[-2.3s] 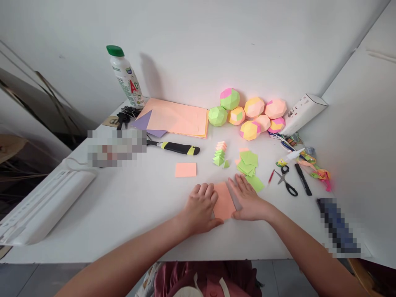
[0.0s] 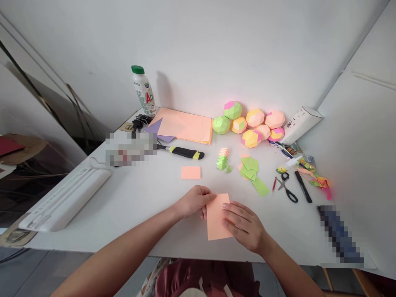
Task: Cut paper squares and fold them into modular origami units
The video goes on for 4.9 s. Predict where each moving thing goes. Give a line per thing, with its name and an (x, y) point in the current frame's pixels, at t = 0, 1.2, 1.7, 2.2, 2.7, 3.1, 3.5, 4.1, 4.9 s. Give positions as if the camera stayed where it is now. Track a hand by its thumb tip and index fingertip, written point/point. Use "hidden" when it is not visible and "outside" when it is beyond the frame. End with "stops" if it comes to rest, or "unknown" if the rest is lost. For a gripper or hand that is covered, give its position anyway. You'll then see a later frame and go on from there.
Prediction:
peach paper sheet: (219, 217) (219, 220) (218, 212) (216, 207) (214, 207) (215, 201) (221, 199) (220, 231) (216, 219)
left hand: (220, 193)/(211, 203) (205, 216)/(211, 220) (207, 224)/(205, 228) (207, 214)/(219, 196) (205, 208)/(213, 204) (213, 217)/(213, 190) (215, 202)/(210, 203) (215, 210)/(219, 200) (207, 218)/(211, 216)
right hand: (231, 224)/(221, 225) (227, 227)/(222, 227) (229, 223)/(226, 226) (228, 202)/(224, 207) (229, 203)/(222, 209) (227, 196)/(223, 200) (237, 191)/(233, 197) (225, 215)/(214, 214) (230, 225)/(222, 228)

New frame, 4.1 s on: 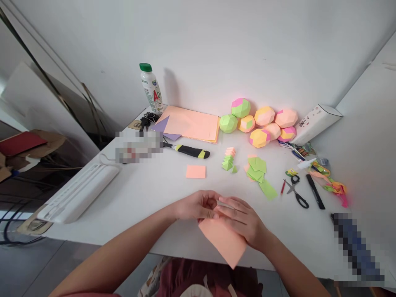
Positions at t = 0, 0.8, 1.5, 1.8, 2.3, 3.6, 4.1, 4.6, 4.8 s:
peach paper sheet: (224, 236) (221, 222) (217, 211) stops
left hand: (219, 213)/(224, 203) (211, 220)/(215, 218) (204, 220)/(215, 198) (205, 219)/(213, 203) (211, 230)/(215, 216) (213, 233)/(216, 216) (214, 229)/(216, 216) (215, 231)/(217, 215) (212, 233)/(216, 220)
right hand: (230, 219)/(218, 217) (235, 229)/(226, 231) (226, 201)/(222, 207) (225, 200)/(222, 206) (223, 198)/(220, 204) (224, 199)/(219, 205) (227, 200)/(223, 200) (228, 201)/(223, 202) (224, 205)/(221, 200)

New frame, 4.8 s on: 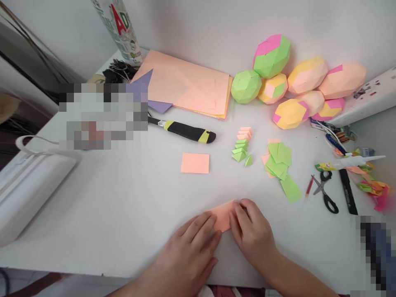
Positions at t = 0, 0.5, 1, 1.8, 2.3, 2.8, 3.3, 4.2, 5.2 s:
peach paper sheet: (223, 217) (227, 216) (230, 215) (246, 234) (242, 230) (269, 233) (237, 213) (236, 219) (239, 223)
black and yellow utility knife: (183, 130) (183, 130) (183, 130) (183, 130) (183, 130) (183, 130) (183, 130) (290, 225) (280, 255)
left hand: (218, 253)/(224, 233) (212, 247)/(219, 234) (222, 229)/(216, 230) (241, 228)/(231, 240) (243, 224)/(237, 230) (240, 209)/(230, 213) (230, 222)/(226, 218) (229, 246)/(244, 217) (235, 240)/(248, 217)
right hand: (235, 214)/(231, 206) (244, 213)/(251, 195) (242, 224)/(243, 232) (262, 221)/(261, 228) (253, 228)/(252, 237) (280, 224)/(282, 238) (249, 172)/(240, 171) (311, 255)/(300, 230) (299, 288)/(292, 261)

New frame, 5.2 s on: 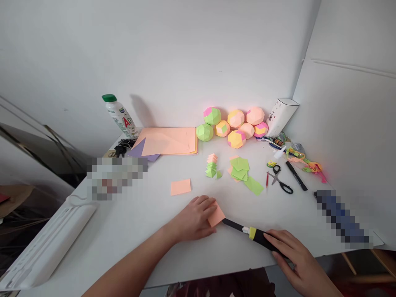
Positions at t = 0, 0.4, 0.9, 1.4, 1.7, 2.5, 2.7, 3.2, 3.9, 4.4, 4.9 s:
black and yellow utility knife: (257, 236) (256, 242) (255, 240) (255, 242) (255, 242) (252, 241) (252, 241) (254, 240) (253, 242) stops
left hand: (214, 228)/(220, 209) (214, 230)/(219, 211) (212, 228)/(214, 217) (212, 220)/(211, 219) (211, 219)/(212, 218) (213, 226)/(212, 219) (214, 219)/(210, 220) (211, 214)/(211, 218) (211, 216)/(211, 218) (208, 220)/(211, 220) (208, 220)/(211, 220)
right hand: (274, 253)/(262, 233) (275, 259)/(263, 242) (273, 256)/(261, 238) (274, 259)/(260, 241) (274, 260)/(261, 241) (270, 258)/(258, 241) (270, 258)/(258, 241) (273, 259)/(259, 241) (272, 260)/(260, 243) stops

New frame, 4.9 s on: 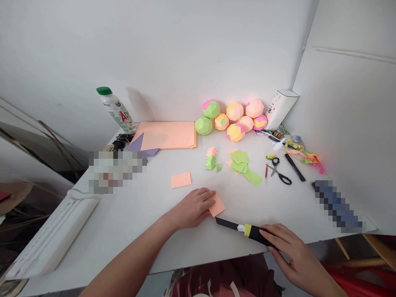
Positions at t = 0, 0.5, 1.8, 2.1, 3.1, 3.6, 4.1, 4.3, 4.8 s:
left hand: (209, 210)/(212, 210) (209, 210)/(212, 210) (209, 213)/(213, 210) (209, 213)/(212, 210) (207, 213)/(212, 211) (207, 215)/(215, 208) (212, 212)/(221, 204) stops

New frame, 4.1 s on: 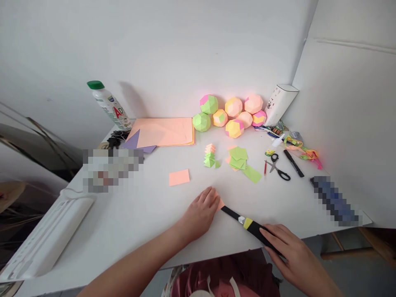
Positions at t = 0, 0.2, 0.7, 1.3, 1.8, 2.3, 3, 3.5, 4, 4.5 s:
black and yellow utility knife: (252, 226) (248, 228) (247, 223) (239, 209) (246, 199) (257, 220) (256, 235) (257, 235) (255, 232) (253, 235)
left hand: (211, 209)/(220, 200) (211, 209)/(219, 198) (210, 209)/(219, 198) (211, 209)/(219, 197) (215, 209)/(215, 197) (214, 205)/(218, 206) (219, 210)/(220, 202) (216, 207)/(221, 201) (216, 213)/(218, 204) (227, 233)/(222, 199)
right hand: (268, 246)/(258, 229) (264, 247)/(254, 233) (265, 240)/(253, 229) (252, 220)/(242, 211) (257, 211)/(250, 201) (271, 238)/(263, 221) (276, 255)/(264, 238) (278, 254)/(265, 238) (274, 251)/(262, 235) (270, 258)/(259, 242)

